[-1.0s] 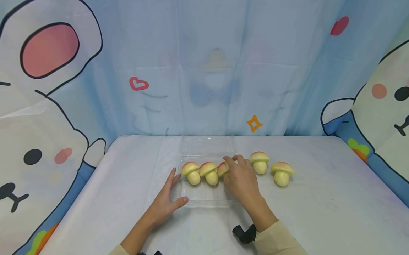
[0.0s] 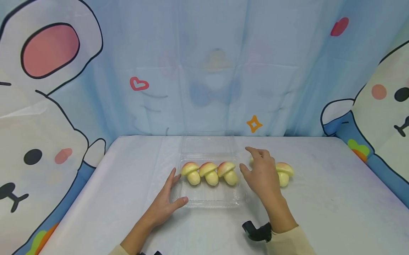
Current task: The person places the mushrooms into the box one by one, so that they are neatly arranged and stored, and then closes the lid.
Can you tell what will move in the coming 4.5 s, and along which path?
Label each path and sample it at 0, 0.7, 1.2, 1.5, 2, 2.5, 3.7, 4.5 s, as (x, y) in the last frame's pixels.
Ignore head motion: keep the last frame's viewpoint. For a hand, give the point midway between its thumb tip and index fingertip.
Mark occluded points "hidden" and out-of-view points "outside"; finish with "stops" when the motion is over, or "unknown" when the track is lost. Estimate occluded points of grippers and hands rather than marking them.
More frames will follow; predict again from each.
yellow toy mushroom with pink-tinged cap: (284, 174) (284, 174) (284, 174) (284, 174) (284, 174) (281, 173) (280, 171) (278, 161)
right hand: (255, 155) (270, 154) (280, 155) (284, 157) (289, 163) (290, 166) (291, 165) (287, 157)

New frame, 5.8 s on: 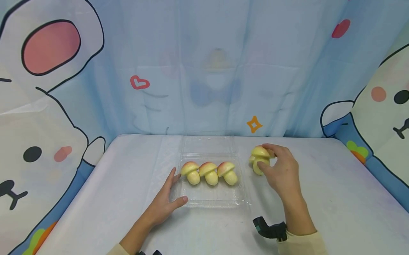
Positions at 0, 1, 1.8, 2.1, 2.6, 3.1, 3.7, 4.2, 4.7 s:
yellow toy mushroom with pink-tinged cap: (261, 157) (248, 159) (239, 161) (235, 162) (225, 167) (215, 174) (207, 179) (204, 183) (202, 187)
right hand: (272, 154) (258, 155) (248, 158) (244, 159) (234, 164) (224, 170) (215, 176) (212, 180) (211, 183)

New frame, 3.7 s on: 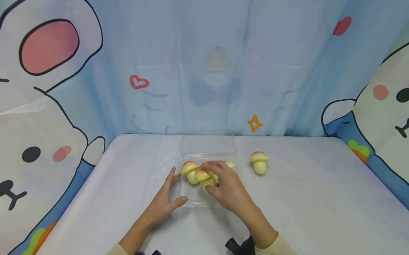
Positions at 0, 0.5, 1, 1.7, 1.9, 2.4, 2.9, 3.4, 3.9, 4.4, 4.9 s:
yellow toy mushroom with pink-tinged cap: (206, 179) (203, 183) (201, 186) (201, 188) stops
right hand: (215, 176) (212, 180) (211, 182) (210, 184) (210, 184) (209, 184) (208, 184) (209, 181) (215, 173) (230, 160) (247, 152)

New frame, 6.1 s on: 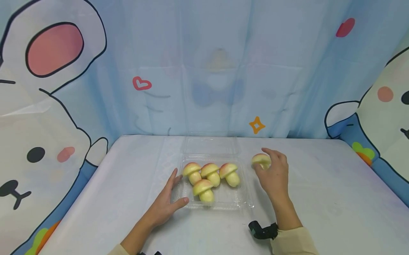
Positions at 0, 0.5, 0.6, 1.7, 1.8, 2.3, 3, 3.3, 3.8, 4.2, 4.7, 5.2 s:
yellow toy mushroom with pink-tinged cap: (261, 164) (261, 164) (261, 164) (262, 165) (262, 164) (263, 163) (264, 159) (263, 157) (260, 154) (257, 154) (254, 154) (250, 153)
right hand: (270, 156) (271, 159) (272, 160) (274, 163) (274, 163) (275, 162) (276, 158) (275, 156) (273, 154) (270, 153) (266, 153) (262, 153)

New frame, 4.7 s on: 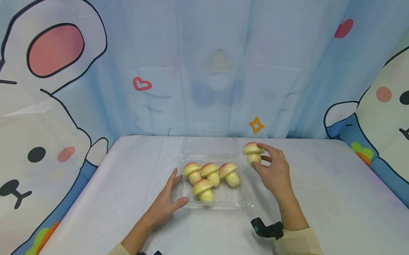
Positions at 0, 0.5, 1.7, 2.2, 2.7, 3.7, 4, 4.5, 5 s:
yellow toy mushroom with pink-tinged cap: (254, 154) (249, 153) (232, 170) (228, 174) (225, 182) (224, 189) stops
right hand: (266, 153) (262, 153) (245, 168) (240, 173) (236, 180) (236, 188) stops

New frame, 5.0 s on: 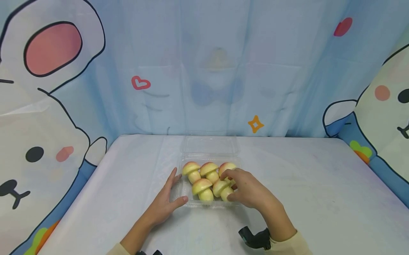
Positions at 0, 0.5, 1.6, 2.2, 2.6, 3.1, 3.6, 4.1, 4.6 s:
right hand: (236, 188) (236, 188) (235, 186) (234, 186) (236, 183) (239, 165) (244, 153) (251, 147) (248, 151)

